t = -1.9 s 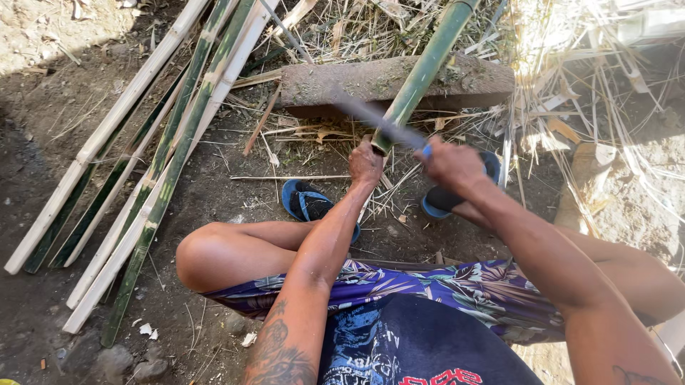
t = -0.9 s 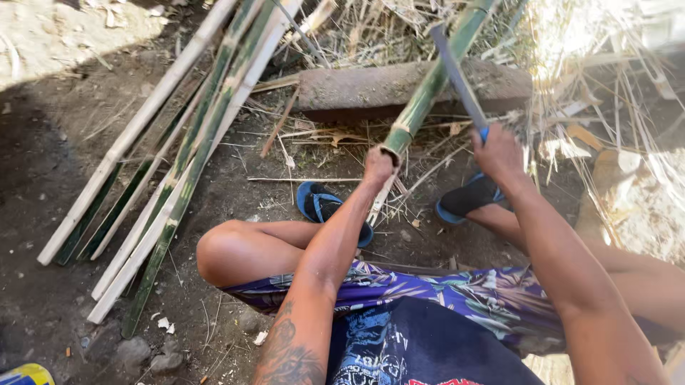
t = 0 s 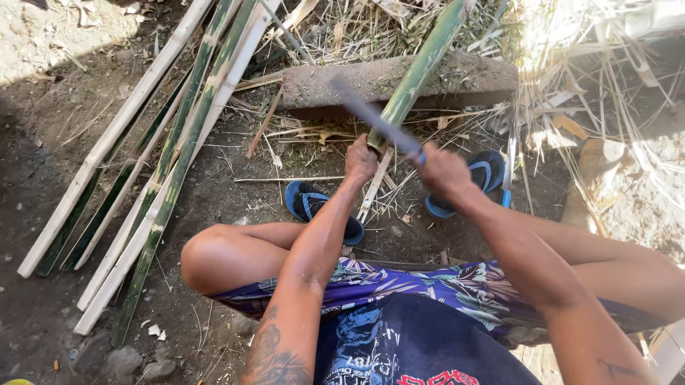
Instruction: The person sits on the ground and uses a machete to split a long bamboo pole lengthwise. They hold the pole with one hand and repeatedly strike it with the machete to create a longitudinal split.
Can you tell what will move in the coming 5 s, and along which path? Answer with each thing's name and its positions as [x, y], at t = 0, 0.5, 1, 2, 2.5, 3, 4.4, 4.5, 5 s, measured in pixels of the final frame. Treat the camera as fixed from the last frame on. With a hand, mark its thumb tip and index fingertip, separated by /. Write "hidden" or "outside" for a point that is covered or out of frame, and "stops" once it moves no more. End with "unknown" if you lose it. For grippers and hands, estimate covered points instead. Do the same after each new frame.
green bamboo pole: [416, 76] [418, 76] [422, 77] [425, 76] [423, 76] [424, 73] [434, 63] [439, 59] [367, 74]
machete with blue handle: [382, 125] [400, 116] [421, 98] [423, 123] [374, 159] [376, 147] [438, 110] [439, 109] [413, 90]
left hand: [378, 140]/[373, 141] [377, 145]/[378, 147] [378, 150]/[384, 147] [379, 156]/[377, 154] [388, 150]/[388, 149] [375, 148]/[378, 149] [360, 142]/[368, 133] [386, 106]/[379, 95] [332, 159]/[310, 122]
right hand: [415, 150]/[433, 153] [417, 150]/[434, 157] [426, 149]/[440, 158] [427, 152]/[443, 156] [412, 165]/[432, 165] [401, 174]/[421, 171] [447, 160]/[469, 155] [449, 162]/[467, 155] [435, 135]/[451, 125]

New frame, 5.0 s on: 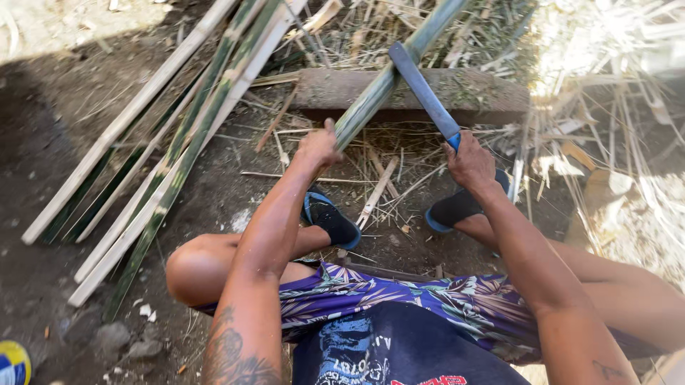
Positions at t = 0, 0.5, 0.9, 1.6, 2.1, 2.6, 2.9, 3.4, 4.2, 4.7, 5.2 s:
green bamboo pole: [385, 80] [357, 94] [351, 97] [362, 87] [358, 85] [363, 86] [351, 97] [350, 98] [347, 100] [331, 103] [335, 104]
machete with blue handle: [429, 101] [352, 152] [363, 129] [389, 90] [399, 97] [423, 78] [411, 91] [362, 109] [409, 77] [386, 98] [400, 73]
left hand: [342, 160]/[324, 122] [307, 181]/[292, 161] [304, 182]/[288, 162] [315, 167]/[301, 157] [310, 173]/[298, 162] [312, 172]/[303, 158] [310, 175]/[291, 152] [314, 168]/[298, 151] [304, 176]/[286, 162] [298, 172]/[284, 153] [303, 172]/[285, 150]
right hand: [446, 147]/[464, 139] [388, 163]/[407, 152] [395, 144]/[415, 143] [412, 119]/[432, 123] [410, 126]/[426, 133] [420, 119]/[434, 131] [415, 118]/[427, 132] [398, 137]/[414, 140] [427, 117]/[445, 110] [400, 127]/[415, 136] [399, 123]/[414, 129]

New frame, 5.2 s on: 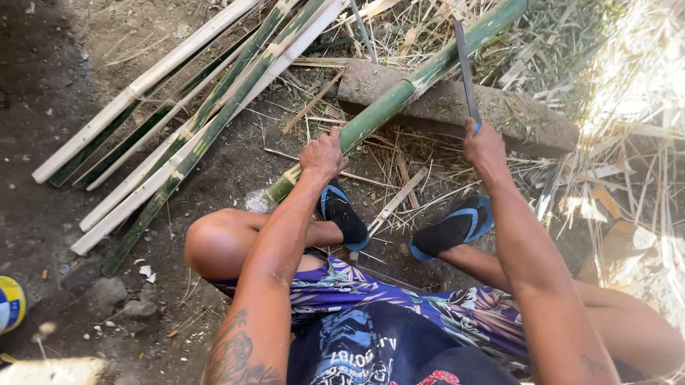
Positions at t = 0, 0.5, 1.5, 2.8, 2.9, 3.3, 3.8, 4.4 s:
green bamboo pole: [394, 101] [401, 101] [399, 99] [411, 102] [418, 90] [411, 98] [406, 103] [407, 92]
machete with blue handle: [468, 81] [440, 100] [477, 73] [498, 79] [480, 80] [470, 79] [448, 95] [483, 84]
left hand: [346, 162]/[333, 136] [338, 146]/[335, 134] [348, 162]/[339, 127] [369, 159]/[350, 137] [370, 159]/[348, 131] [367, 158]/[355, 132] [368, 159]/[353, 131] [374, 137]/[364, 111]
right hand: [455, 131]/[467, 141] [456, 140]/[465, 150] [464, 118]/[471, 132] [500, 112]/[508, 135] [486, 118]/[496, 133] [463, 120]/[474, 139] [465, 131]/[480, 140] [466, 124]/[478, 135]

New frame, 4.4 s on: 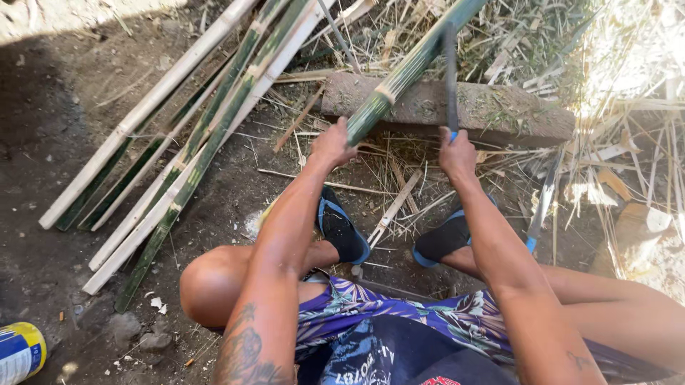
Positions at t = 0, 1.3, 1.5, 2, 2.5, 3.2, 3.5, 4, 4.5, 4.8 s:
green bamboo pole: [379, 103] [333, 162] [320, 170] [316, 181] [317, 177] [311, 170] [312, 170] [312, 171] [320, 181] [302, 168]
machete with blue handle: [452, 88] [435, 109] [418, 96] [432, 111] [380, 147] [378, 106] [373, 113] [458, 70] [528, 55] [398, 98]
left hand: [352, 149]/[340, 125] [330, 179]/[318, 151] [340, 174]/[335, 142] [332, 178]/[325, 151] [334, 178]/[322, 146] [334, 172]/[316, 143] [334, 172]/[317, 147] [333, 177]/[317, 152] [328, 190]/[322, 173] [324, 172]/[313, 148]
right hand: [440, 128]/[454, 137] [454, 148]/[474, 143] [434, 149]/[452, 143] [446, 137]/[450, 140] [427, 161]/[446, 152] [415, 133]/[430, 131] [411, 137]/[428, 135] [455, 114]/[473, 119] [481, 99]/[492, 109] [421, 153]/[437, 148]

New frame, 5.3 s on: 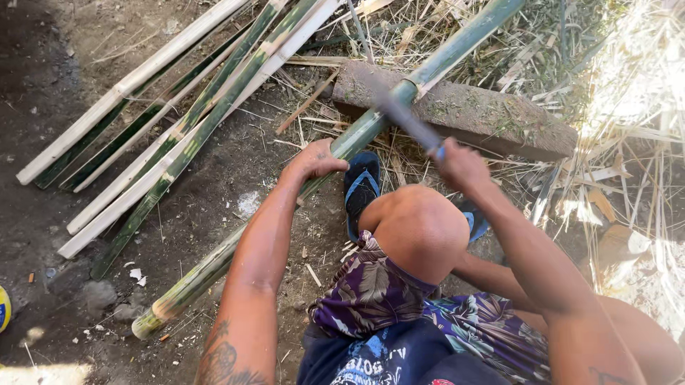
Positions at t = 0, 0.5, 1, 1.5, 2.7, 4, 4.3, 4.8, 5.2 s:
green bamboo pole: [327, 163] [331, 159] [326, 158] [336, 164] [353, 165] [346, 164] [350, 166] [349, 166] [344, 167]
machete with blue handle: [405, 118] [391, 144] [434, 119] [520, 73] [415, 128] [491, 91] [433, 118] [514, 92] [492, 84]
left hand: [346, 168]/[339, 150] [348, 165]/[334, 143] [351, 164]/[334, 139] [360, 161]/[340, 139] [376, 169]/[364, 139] [381, 151]/[362, 130] [383, 157]/[369, 136] stops
right hand: [439, 149]/[456, 150] [436, 165]/[452, 160] [450, 141]/[467, 145] [499, 120]/[506, 131] [457, 152]/[475, 151] [497, 135]/[509, 147] [467, 144]/[481, 147] [502, 123]/[501, 142] [486, 125]/[496, 142]

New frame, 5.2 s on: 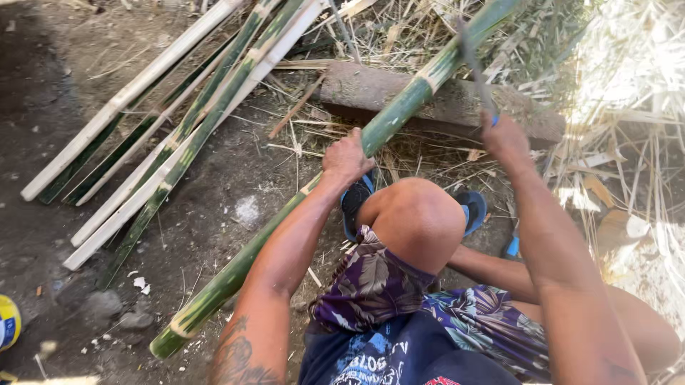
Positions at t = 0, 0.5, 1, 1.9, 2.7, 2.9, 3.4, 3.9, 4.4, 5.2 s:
green bamboo pole: [335, 169] [371, 148] [327, 194] [274, 194] [267, 209] [266, 209] [263, 200] [254, 216] [273, 198] [287, 178]
machete with blue handle: [478, 77] [467, 77] [418, 108] [406, 91] [332, 101] [314, 92] [299, 111] [310, 106] [298, 107] [315, 106]
left hand: [374, 159]/[355, 136] [387, 162]/[367, 126] [333, 216]/[318, 193] [316, 175]/[298, 149] [303, 185]/[287, 155] [293, 199]/[278, 172] [293, 188]/[274, 161] [295, 183]/[277, 160] [300, 187]/[278, 172] [300, 187]/[281, 163]
right hand: [475, 119]/[486, 135] [478, 116]/[499, 123] [449, 142]/[462, 134] [418, 139]/[437, 125] [364, 142]/[379, 129] [345, 141]/[358, 128] [330, 142]/[345, 125] [333, 143]/[351, 127] [326, 143]/[343, 128] [342, 142]/[359, 133]

